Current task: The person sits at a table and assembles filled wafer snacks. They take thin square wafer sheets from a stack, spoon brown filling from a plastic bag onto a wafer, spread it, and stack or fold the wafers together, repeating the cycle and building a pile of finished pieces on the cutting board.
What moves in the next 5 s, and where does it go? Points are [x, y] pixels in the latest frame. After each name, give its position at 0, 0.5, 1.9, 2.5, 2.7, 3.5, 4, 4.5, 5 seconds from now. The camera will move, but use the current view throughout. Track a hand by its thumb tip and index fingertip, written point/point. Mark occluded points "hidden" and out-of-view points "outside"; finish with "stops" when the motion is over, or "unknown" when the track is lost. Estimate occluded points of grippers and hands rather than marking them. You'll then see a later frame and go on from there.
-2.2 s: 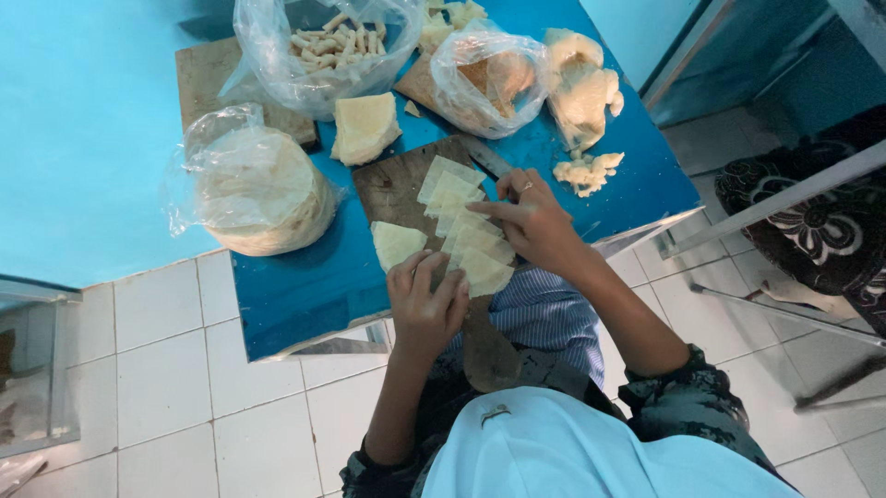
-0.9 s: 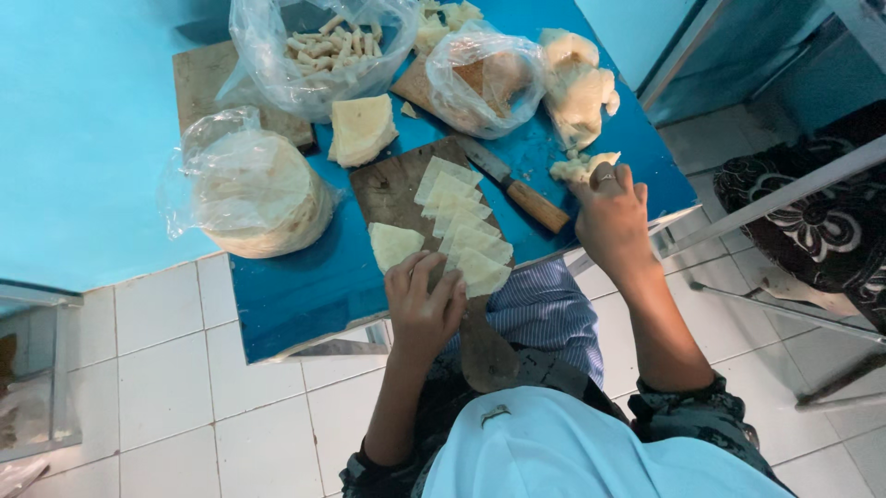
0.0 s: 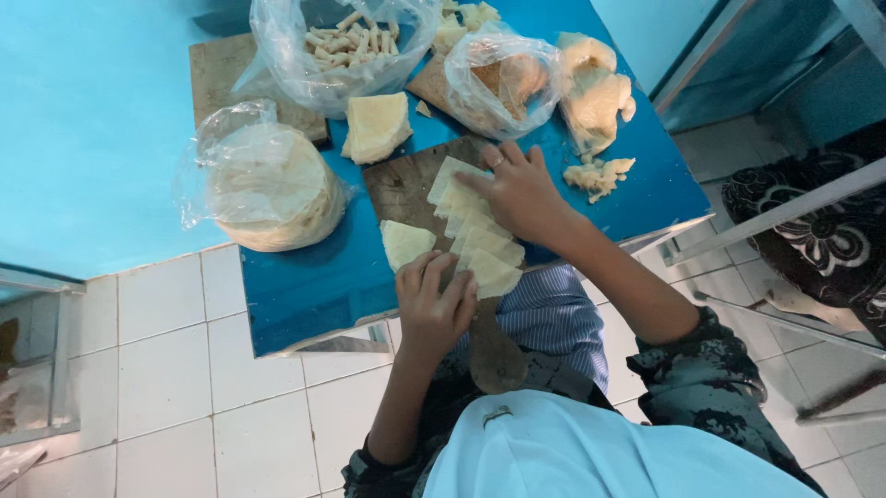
small white plastic spoon: hidden hidden hidden hidden hidden [501, 83] [526, 88] [519, 219] [495, 268]
left hand: [470, 283]/[465, 272] [471, 283]/[465, 273] [470, 284]/[465, 272] [469, 282]/[464, 275] [468, 282]/[463, 277] [467, 288]/[453, 271] [469, 291]/[449, 279] [464, 289]/[453, 289] [452, 303]/[448, 286]
right hand: [495, 196]/[461, 171] [486, 187]/[446, 166] [510, 239]/[474, 209] [501, 119]/[502, 101] [505, 139]/[498, 112] [502, 85]/[500, 53] [571, 76]/[595, 47] [573, 205]/[588, 172] [549, 271]/[566, 247]

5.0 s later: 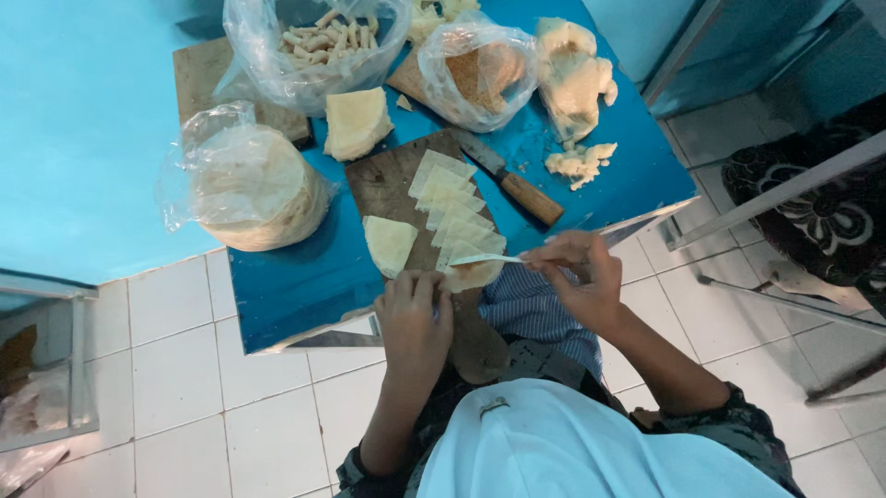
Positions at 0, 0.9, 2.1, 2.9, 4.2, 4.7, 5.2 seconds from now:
small white plastic spoon: [485, 259] [486, 264] [489, 262] [482, 92] stops
left hand: [445, 296]/[439, 279] [448, 284]/[444, 269] [449, 284]/[445, 266] [453, 286]/[447, 264] [461, 280]/[462, 261] [473, 283]/[467, 266] [471, 288]/[469, 274]
right hand: [540, 260]/[556, 236] [544, 264]/[559, 246] [552, 264]/[570, 248] [493, 223]/[481, 185] [496, 277]/[503, 235] [487, 281]/[492, 254] [492, 297]/[492, 252]

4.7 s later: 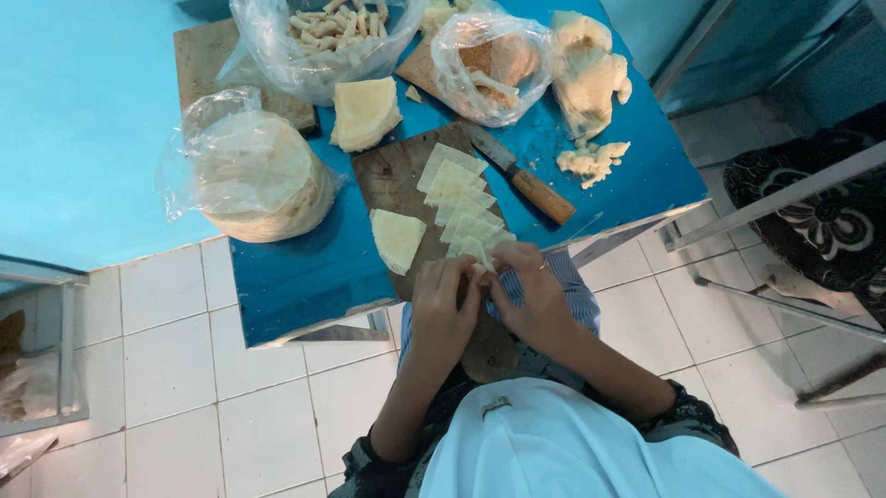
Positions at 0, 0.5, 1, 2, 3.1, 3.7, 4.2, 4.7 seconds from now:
thin pale wafer sheet: [478, 266] [480, 267] [478, 268] [473, 259] [467, 249] [464, 245] [465, 246] hidden
left hand: [476, 280]/[472, 263] [474, 284]/[473, 271] [477, 295]/[474, 274] [469, 266]/[467, 260] [461, 261]/[461, 251] [451, 246]/[451, 223] [471, 260]/[441, 219] [454, 258]/[416, 219]
right hand: [490, 278]/[498, 251] [495, 295]/[498, 249] [492, 274]/[498, 228] [486, 275]/[477, 235] [477, 261]/[463, 227] [479, 256]/[469, 223] [483, 253]/[483, 193] [473, 172]/[451, 109]

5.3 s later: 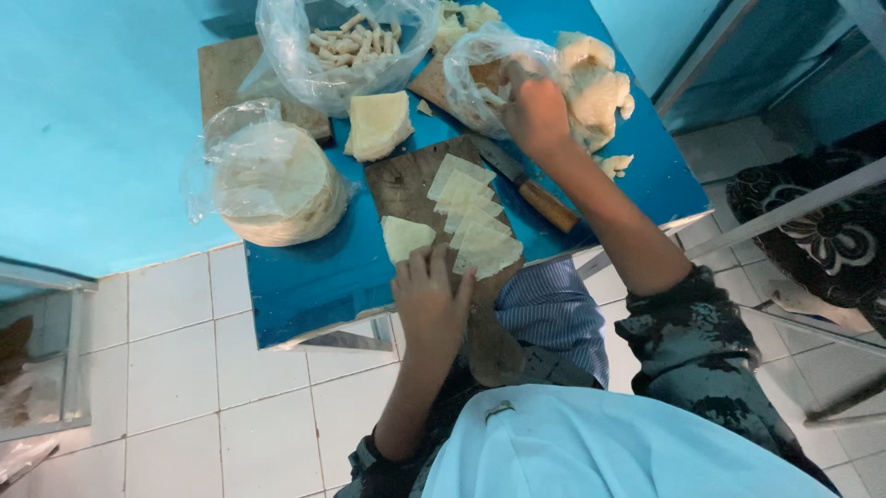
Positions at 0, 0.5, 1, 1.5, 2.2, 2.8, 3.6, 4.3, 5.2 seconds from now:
small white plastic spoon: [494, 97] [495, 94] [496, 92] [516, 87] [500, 91] [540, 82] [499, 238] stops
left hand: [472, 273]/[445, 245] [468, 274]/[459, 264] [467, 269]/[450, 260] [469, 269]/[459, 256] [457, 268]/[449, 254] [458, 268]/[452, 255] [453, 270]/[450, 256] [455, 270]/[453, 259] [459, 275]/[467, 259]
right hand: [512, 104]/[506, 82] [500, 108]/[497, 77] [501, 87]/[496, 64] [557, 77]/[569, 52] [512, 81]/[515, 57] [581, 76]/[599, 48] [550, 226]/[557, 210] [549, 230]/[558, 214] [558, 226]/[568, 212]

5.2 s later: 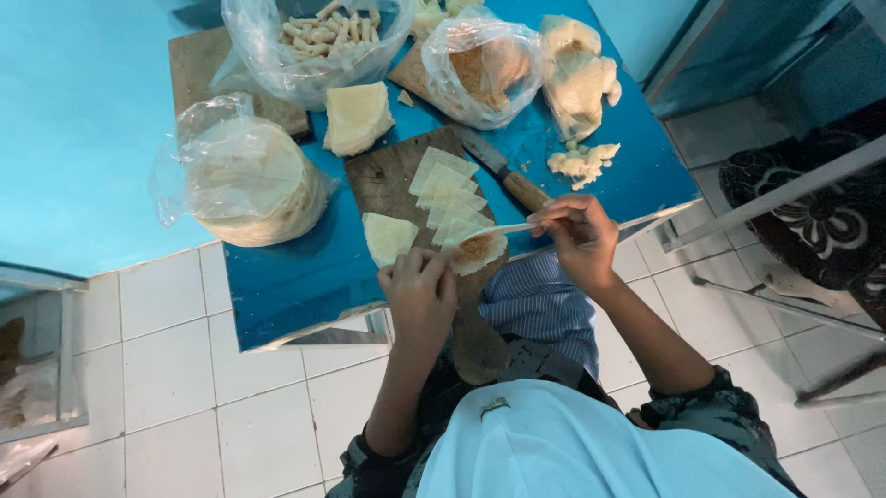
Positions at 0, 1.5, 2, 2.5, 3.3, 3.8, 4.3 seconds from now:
small white plastic spoon: [490, 231] [479, 94] stops
left hand: [448, 269]/[456, 252] [448, 262]/[448, 245] [466, 253]/[465, 236] [470, 260]/[466, 241] [468, 260]/[467, 246] [475, 272]/[466, 259] [477, 277]/[469, 258]
right hand: [547, 216]/[557, 202] [517, 125]/[525, 87] [494, 250]/[504, 213] [488, 254]/[493, 240] [482, 264]/[485, 245] [492, 258]/[482, 237] [489, 258]/[481, 242]

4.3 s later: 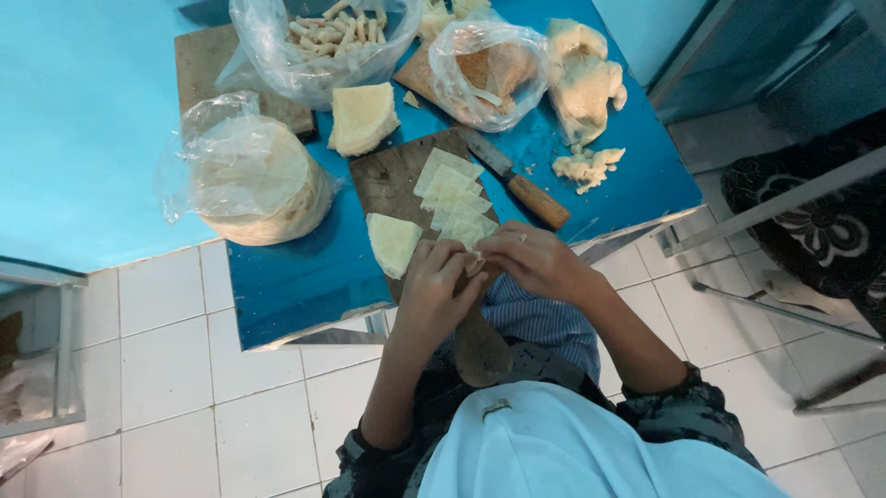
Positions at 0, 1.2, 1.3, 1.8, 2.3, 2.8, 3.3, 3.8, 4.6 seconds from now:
thin pale wafer sheet: [475, 252] [467, 244] [466, 244] [463, 243] [463, 236] [456, 230] [457, 230] [452, 215] [351, 29]
left hand: [479, 279]/[472, 260] [468, 269]/[469, 256] [468, 263]/[470, 251] [460, 257]/[465, 246] [454, 246]/[457, 241] [455, 245]/[453, 237] [446, 243]/[449, 227] [449, 244]/[427, 210] [452, 238]/[415, 206]
right hand: [491, 261]/[483, 244] [484, 257]/[467, 227] [482, 256]/[465, 228] [487, 244]/[453, 197] [486, 243]/[456, 213] [471, 239]/[452, 212] [477, 240]/[457, 213] [464, 224]/[472, 176] [449, 86]/outside

